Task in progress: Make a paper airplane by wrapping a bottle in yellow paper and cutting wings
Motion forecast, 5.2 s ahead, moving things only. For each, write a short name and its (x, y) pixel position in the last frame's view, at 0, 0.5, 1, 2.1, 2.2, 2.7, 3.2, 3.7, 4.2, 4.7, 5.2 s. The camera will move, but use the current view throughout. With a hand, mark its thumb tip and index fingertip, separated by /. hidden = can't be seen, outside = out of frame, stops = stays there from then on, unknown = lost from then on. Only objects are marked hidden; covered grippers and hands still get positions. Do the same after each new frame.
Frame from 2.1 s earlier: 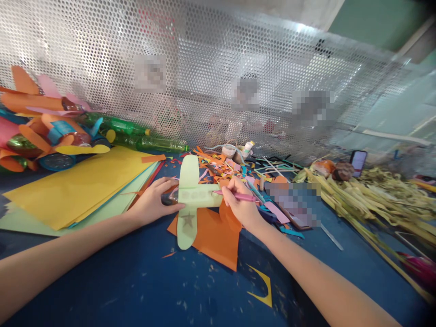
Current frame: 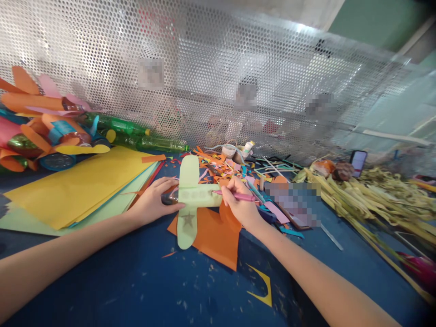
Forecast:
pink pen: (236, 195) (236, 194) (236, 194) (238, 195) (238, 194) (238, 195) (235, 196) (235, 196) (238, 194) (235, 195) (272, 185)
left hand: (184, 204)/(181, 185) (183, 204)/(182, 185) (183, 204)/(182, 186) (184, 204)/(182, 185) (184, 204)/(182, 185) (184, 204)/(182, 185) (183, 204)/(182, 185) (184, 204)/(181, 185) (184, 204)/(182, 185) (184, 204)/(182, 185) (178, 199)/(178, 173)
right hand: (222, 187)/(230, 195) (223, 188)/(231, 196) (223, 188)/(231, 196) (226, 187)/(234, 196) (226, 188)/(235, 196) (226, 188)/(234, 197) (221, 190)/(230, 197) (221, 191)/(229, 197) (226, 187)/(234, 195) (222, 189)/(231, 197) (262, 172)/(256, 174)

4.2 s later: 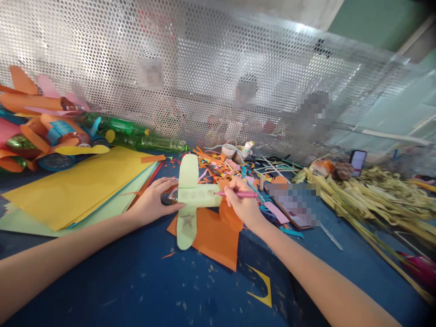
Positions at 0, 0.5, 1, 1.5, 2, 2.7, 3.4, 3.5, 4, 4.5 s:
pale green paper-wrapped bottle airplane: (197, 196) (197, 196) (197, 199) (207, 200) (208, 196) stops
pink pen: (238, 193) (235, 195) (272, 185) (260, 215) (267, 213) (268, 215) (259, 222) (257, 223) (253, 219) (260, 219)
left hand: (183, 204)/(181, 185) (183, 205)/(181, 185) (178, 199)/(177, 173) (211, 210)/(223, 194) (215, 204)/(228, 193) (218, 204)/(228, 194) (222, 207)/(234, 193) (223, 207)/(236, 193) (222, 207)/(233, 194) (219, 207)/(235, 193)
right hand: (225, 187)/(233, 195) (222, 189)/(231, 197) (262, 172)/(256, 174) (248, 204)/(249, 202) (255, 198)/(255, 200) (254, 199)/(253, 204) (247, 210)/(250, 214) (244, 211)/(248, 215) (241, 209)/(246, 216) (249, 207)/(256, 217)

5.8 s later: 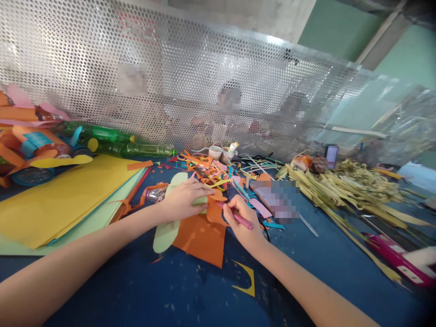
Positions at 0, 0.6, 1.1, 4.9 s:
pale green paper-wrapped bottle airplane: (190, 199) (190, 199) (190, 199) (209, 178)
pink pen: (236, 216) (238, 216) (236, 216) (225, 248)
left hand: (207, 204)/(216, 195) (207, 204)/(216, 196) (206, 204)/(217, 195) (237, 211)/(236, 213)
right hand: (226, 206)/(231, 214) (227, 207)/(235, 216) (224, 207)/(230, 214) (210, 240)/(211, 238)

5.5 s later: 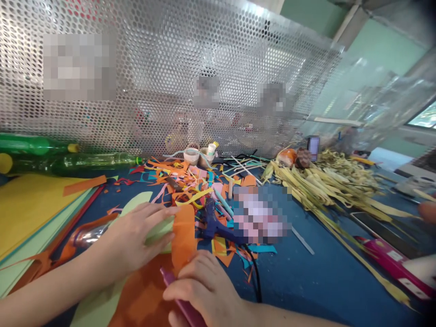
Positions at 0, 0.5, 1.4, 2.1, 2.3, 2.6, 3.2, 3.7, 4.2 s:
pale green paper-wrapped bottle airplane: (140, 236) (138, 240) (135, 239) (125, 243) (121, 246) stops
pink pen: (181, 298) (187, 303) (206, 303) (201, 282) (201, 280) (195, 289) (194, 286) (204, 287) (208, 288)
left hand: (171, 231)/(180, 212) (166, 240)/(185, 223) (170, 240)/(186, 220) (166, 243)/(183, 221) (165, 245)/(181, 223) (162, 248)/(180, 227) stops
right hand: (173, 312)/(167, 295) (181, 309)/(173, 299) (192, 287)/(189, 299) (192, 273)/(182, 268) (189, 263)/(188, 263) (183, 265)/(184, 275) (182, 262)/(181, 271) (191, 262)/(191, 270) (195, 262)/(196, 273)

